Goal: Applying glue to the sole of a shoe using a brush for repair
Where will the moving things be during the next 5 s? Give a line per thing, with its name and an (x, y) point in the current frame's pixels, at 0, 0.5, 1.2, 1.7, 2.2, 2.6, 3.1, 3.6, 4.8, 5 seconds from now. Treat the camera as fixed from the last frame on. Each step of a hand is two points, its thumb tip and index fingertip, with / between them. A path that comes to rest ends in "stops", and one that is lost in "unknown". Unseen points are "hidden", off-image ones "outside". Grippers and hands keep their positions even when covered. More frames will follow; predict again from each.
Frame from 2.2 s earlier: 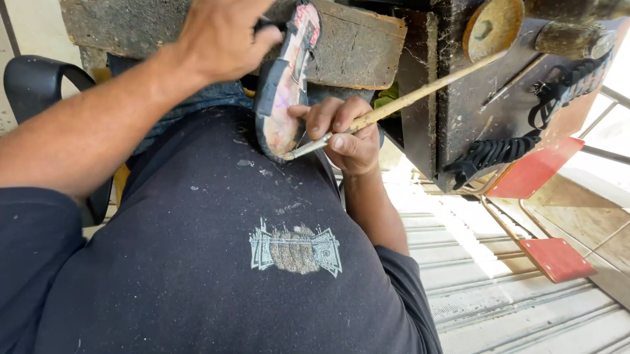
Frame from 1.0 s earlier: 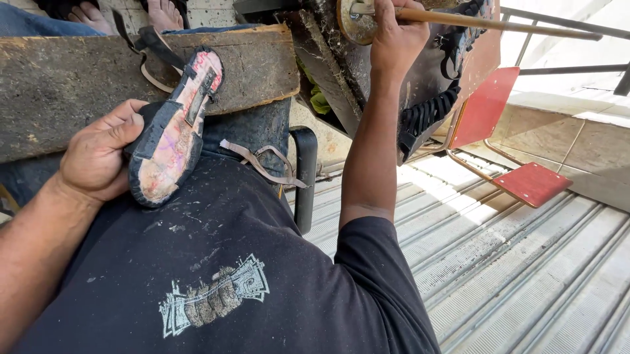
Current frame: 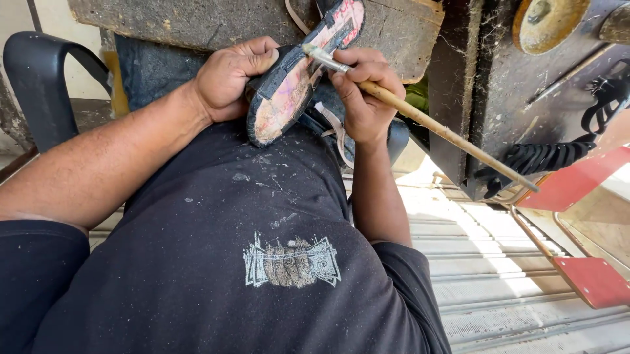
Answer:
black sandal with exposed pink sole: (300, 74) (300, 72) (299, 72) (298, 72) (301, 70) (298, 72) (298, 74) (290, 64) (299, 70) (298, 66)
long wooden glue brush: (421, 118) (460, 84) (469, 74) (454, 116) (415, 125) (466, 83) outside outside (420, 161) (417, 158)
left hand: (279, 57)/(277, 64) (277, 60)/(278, 66) (278, 62)/(282, 67) (279, 59)/(282, 64) (278, 59)/(284, 63) (277, 62)/(285, 65) (242, 107)/(284, 73) (268, 91)/(282, 58) (298, 95)/(300, 61) (298, 92)/(300, 61)
right hand: (333, 78)/(345, 81) (351, 47)/(364, 51) (351, 47)/(362, 51) (312, 89)/(320, 99) (321, 83)/(333, 94) (351, 38)/(362, 43) (571, 41)/(582, 49) (576, 5)/(570, 34) (314, 115)/(329, 118) (311, 104)/(320, 110)

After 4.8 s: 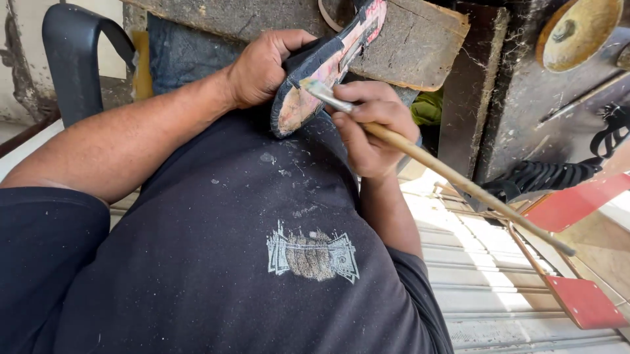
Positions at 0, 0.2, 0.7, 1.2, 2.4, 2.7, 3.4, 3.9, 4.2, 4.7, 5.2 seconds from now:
black sandal with exposed pink sole: (325, 67) (324, 63) (322, 70) (326, 68) (351, 16) (354, 24) (344, 23) (337, 30) (330, 30) (302, 12) outside
long wooden glue brush: (438, 167) (435, 164) (455, 135) (453, 150) (441, 16) (546, 153) (501, 110) (511, 86) (507, 67) outside outside
left hand: (321, 92)/(327, 58) (321, 88)/(326, 59) (320, 80)/(326, 58) (311, 89)/(327, 59) (339, 32)/outside (350, 33)/(360, 7) (345, 40)/(347, 12) (340, 43)/(341, 17) (335, 42)/(339, 14) outside (220, 24)/(221, 10)
right hand: (339, 112)/(354, 117) (337, 101)/(345, 107) (357, 77)/(364, 86) (320, 122)/(327, 122) (350, 70)/(362, 76) (462, 110)/(447, 95) (359, 58)/(377, 61) (377, 33)/(397, 34) (393, 11)/(402, 21) (592, 44)/(585, 68) (603, 39)/(604, 48)

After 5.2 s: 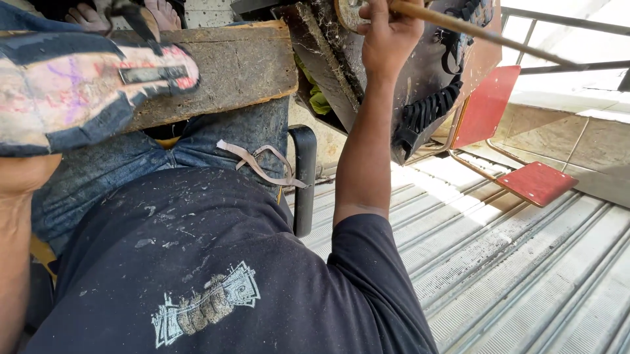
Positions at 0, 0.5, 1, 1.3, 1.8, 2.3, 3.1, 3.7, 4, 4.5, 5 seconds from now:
black sandal with exposed pink sole: (84, 90) (96, 102) (88, 105) (91, 105) (89, 102) (138, 107) (130, 105) (128, 107) (132, 109) (145, 97) (142, 82)
long wooden glue brush: (471, 30) outside (501, 15) outside (495, 41) (299, 160) (326, 132) (315, 102) (278, 117) (296, 161) (261, 82)
left hand: (67, 131)/(57, 120) (53, 128)/(31, 66) (56, 126)/(17, 64) (49, 108)/(22, 63) (65, 138)/(38, 61) (148, 95)/(128, 98) (143, 91)/(128, 104) (132, 89)/(123, 92) (150, 98)/(142, 87) (150, 85)/(130, 98) (144, 66)/(122, 89)
right hand: outside outside outside outside outside (159, 129)/(176, 120) (185, 103)/(196, 115) (196, 81)/(200, 83) (163, 110)/(172, 110) (145, 142)/(156, 144) (127, 80)/(153, 77)

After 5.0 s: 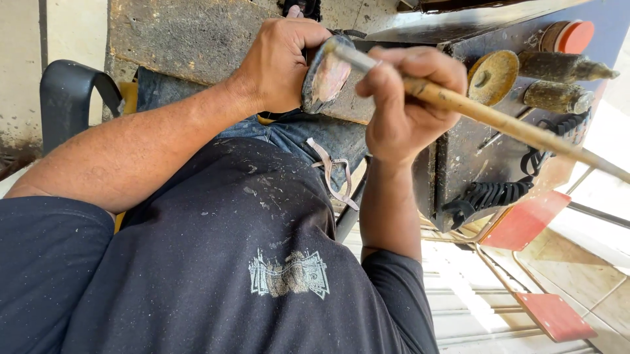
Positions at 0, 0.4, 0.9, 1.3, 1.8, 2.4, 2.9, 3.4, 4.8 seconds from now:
black sandal with exposed pink sole: (328, 74) (332, 54) (328, 78) (308, 99) (283, 101) (276, 103) (277, 103) (282, 105) (346, 100)
long wooden glue brush: (482, 114) (473, 196) (486, 110) (409, 187) (425, 147) (427, 138) (415, 127) (410, 154) (311, 109)
left hand: (335, 63)/(313, 72) (322, 46)/(308, 58) (338, 63)/(317, 78) (309, 103)/(302, 90) (270, 113)/(267, 84) (263, 107)/(260, 83) (266, 108)/(263, 83) (282, 113)/(277, 86) (327, 101)/(320, 103)
right hand: (374, 72)/(400, 78) (345, 112)/(348, 121) (388, 65)/(410, 72) (335, 119)/(342, 128) (357, 100)/(360, 104) (352, 93)/(355, 98) (326, 97)/(329, 100) (303, 110)/(313, 114) (318, 161)/(371, 124)

